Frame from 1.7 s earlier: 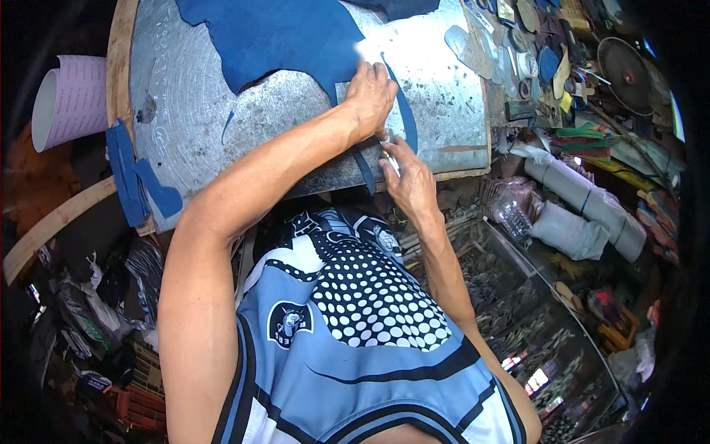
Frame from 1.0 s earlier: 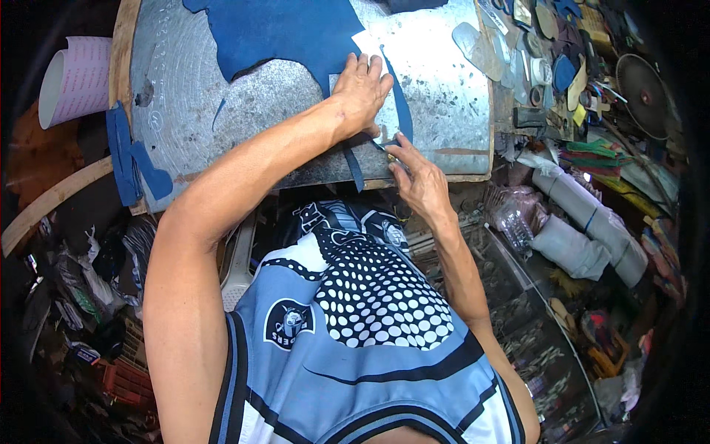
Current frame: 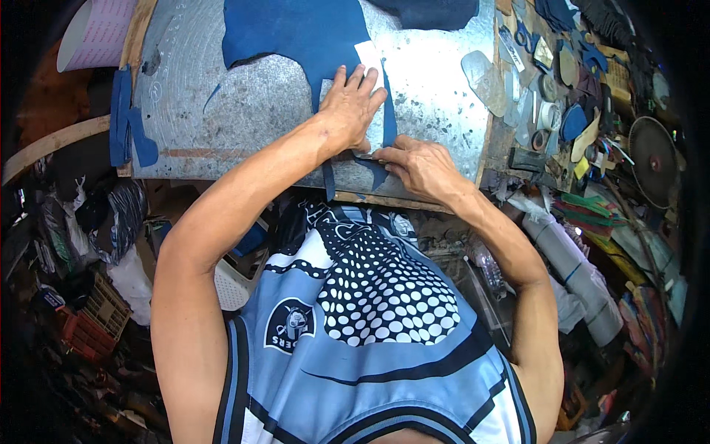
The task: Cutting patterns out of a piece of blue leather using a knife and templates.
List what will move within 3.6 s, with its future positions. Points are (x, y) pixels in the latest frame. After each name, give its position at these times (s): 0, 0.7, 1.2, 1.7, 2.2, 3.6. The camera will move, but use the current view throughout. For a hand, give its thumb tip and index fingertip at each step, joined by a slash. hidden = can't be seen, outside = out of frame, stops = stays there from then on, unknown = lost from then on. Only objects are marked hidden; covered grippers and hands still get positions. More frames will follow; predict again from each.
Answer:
small metal cutting knife: (375, 159) (406, 70) (382, 57) (383, 64) (391, 111) (382, 43)
left hand: (361, 146)/(380, 89) (372, 132)/(377, 82) (370, 128)/(371, 65) (370, 129)/(372, 66) (371, 126)/(374, 65) (381, 129)/(383, 73)
right hand: (394, 167)/(381, 155) (408, 84)/(408, 68) (387, 65)/(386, 51) (390, 72)/(388, 58) (390, 117)/(396, 103) (393, 44)/(388, 35)

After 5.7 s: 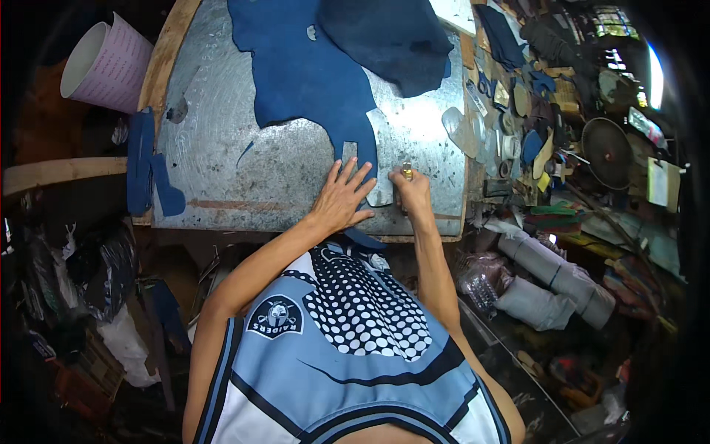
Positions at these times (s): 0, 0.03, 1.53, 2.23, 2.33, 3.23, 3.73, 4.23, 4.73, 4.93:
small metal cutting knife: (407, 173) (409, 172) (347, 224) (347, 227) (349, 228) (362, 175) (381, 183) (402, 183) (333, 79) (351, 78)
large blue leather hide: (311, 78) (311, 78) (311, 78) (311, 78) (311, 78) (299, 88) (303, 101) (312, 131) (307, 121) (309, 118)
long curved metal template: (384, 158) (384, 158) (148, 156) (136, 161) (136, 158) (135, 168) stops
left hand: (371, 214)/(373, 181) (371, 214)/(373, 181) (161, 195)/(132, 177) (136, 189)/(124, 174) (138, 187)/(126, 171) (267, 113)/(248, 108) (268, 133)/(253, 143) (267, 172)/(251, 183) (265, 145)/(254, 152) (267, 137)/(257, 146)
right hand: (392, 174)/(392, 173) (396, 174)/(396, 175) (330, 231)/(329, 217) (333, 234)/(331, 219) (334, 236)/(332, 220) (357, 182)/(368, 167) (382, 192)/(387, 181) (391, 185)/(396, 172) (335, 81)/(338, 69) (338, 90)/(359, 66)

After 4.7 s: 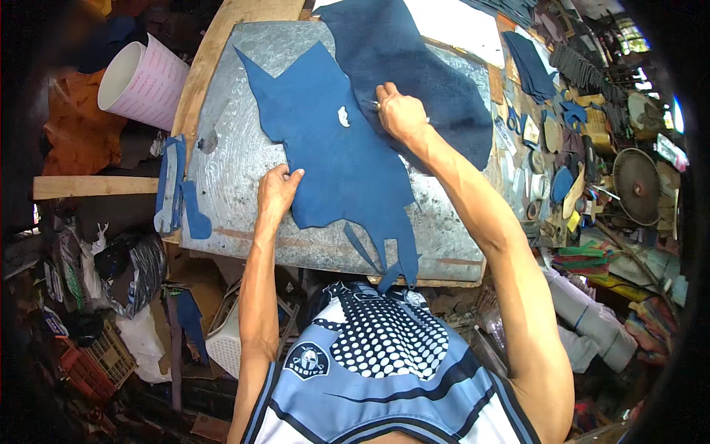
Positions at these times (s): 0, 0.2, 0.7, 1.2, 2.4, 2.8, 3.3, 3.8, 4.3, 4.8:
small metal cutting knife: (377, 105) (398, 105) (514, 73) (558, 130) (527, 102) (500, 91) (489, 79) (475, 64) (429, 253) (470, 263)
large blue leather hide: (342, 155) (344, 152) (369, 135) (394, 133) (326, 136) (336, 136) (331, 143) (361, 148) (368, 148) (368, 148)
left hand: (301, 172)/(292, 177) (303, 165)/(294, 172) (312, 151)/(306, 161) (314, 132)/(314, 132) (252, 158)/(246, 149) (260, 187)/(254, 179) (298, 200)/(305, 203) (365, 242)/(377, 249) (318, 145)/(305, 119) (370, 264)/(367, 231)
right hand: (379, 108)/(383, 93) (382, 117)/(407, 90) (492, 79)/(494, 83) (542, 120)/(544, 116) (508, 100)/(516, 114) (480, 94)/(494, 81) (496, 89)/(503, 74) (464, 74)/(471, 68) (415, 258)/(433, 232) (458, 261)/(472, 239)

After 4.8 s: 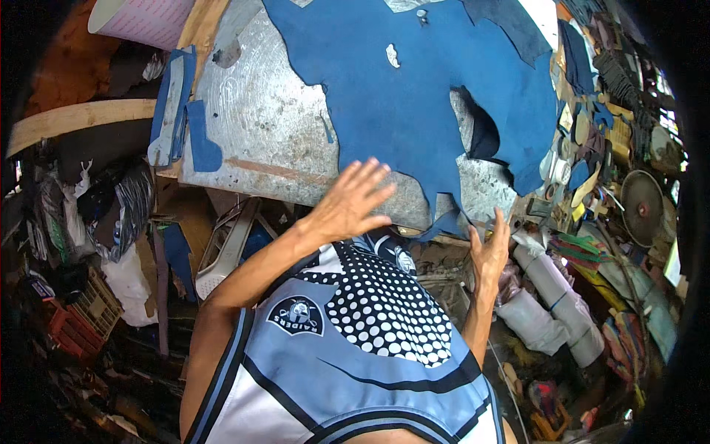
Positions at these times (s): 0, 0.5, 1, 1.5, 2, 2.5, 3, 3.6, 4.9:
small metal cutting knife: (485, 234) (465, 242) (456, 240) (444, 250) (452, 181) (381, 140) (372, 133) (394, 157) (366, 172)
short boot-shaped metal template: (230, 50) (230, 50) (230, 50) (219, 37) (439, 166) (354, 142) (348, 143) (365, 140) (334, 145)
left hand: (384, 217)/(385, 180) (379, 187)/(376, 153) (265, 68)/(251, 57) (220, 39)/(203, 32) (414, 200)/(415, 171) (354, 222)/(345, 189) (344, 159)/(327, 113) (302, 149)/(283, 118) (327, 161)/(315, 119)
right hand: (473, 229)/(492, 210) (459, 237)/(467, 230) (451, 238)/(459, 233) (435, 239)/(441, 233) (437, 174)/(436, 174) (371, 145)/(372, 125) (364, 142)/(363, 124) (383, 162)/(387, 140) (357, 173)/(359, 148)

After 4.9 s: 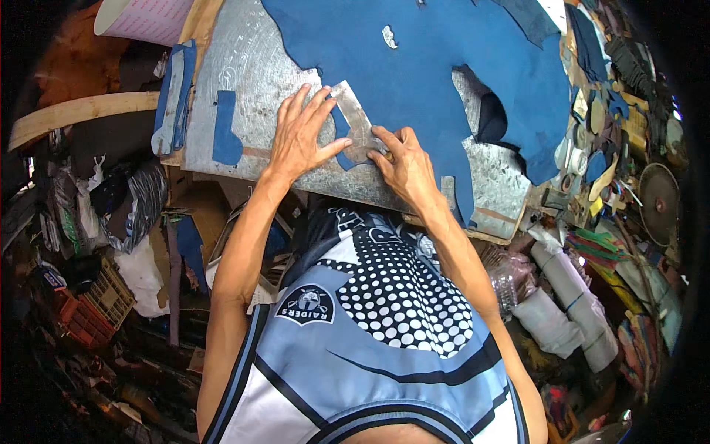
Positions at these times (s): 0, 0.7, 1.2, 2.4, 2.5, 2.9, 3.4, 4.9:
small metal cutting knife: (387, 153) (387, 146) (375, 174) hidden hidden (359, 120) (366, 134) (368, 173)
short boot-shaped metal template: (355, 124) (358, 125) (340, 128) stops
left hand: (346, 142)/(334, 99) (343, 138)/(338, 102) (379, 122)/(355, 107) (429, 124)/(392, 87) (430, 118)/(395, 87) (376, 111)/(376, 96) (356, 129)/(368, 111) (363, 126)/(376, 118)
right hand: (377, 154)/(379, 129) (380, 151)/(381, 136) (378, 186)/(377, 159) (352, 112)/(347, 89) (356, 115)/(352, 95) (367, 133)/(366, 120) (373, 148)/(375, 133) (366, 173)/(374, 159)

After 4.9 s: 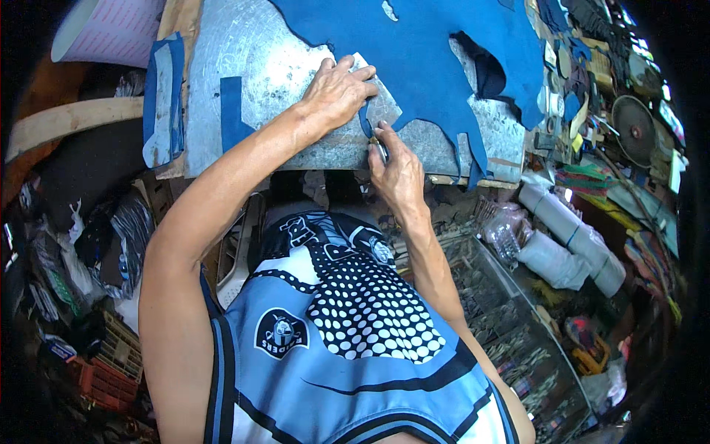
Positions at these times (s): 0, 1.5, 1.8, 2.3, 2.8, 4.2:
small metal cutting knife: (378, 147) (382, 141) (383, 136) (382, 130) (398, 110) (362, 63)
left hand: (360, 101)/(372, 90) (358, 119)/(353, 89) (357, 120)/(354, 90) (363, 120)/(355, 90) (362, 122)/(353, 92) (375, 119)/(355, 75)
right hand: (376, 147)/(381, 131) (395, 146)/(383, 134) (404, 135)/(388, 126) (405, 125)/(386, 121) (413, 108)/(396, 105) (372, 69)/(366, 56)

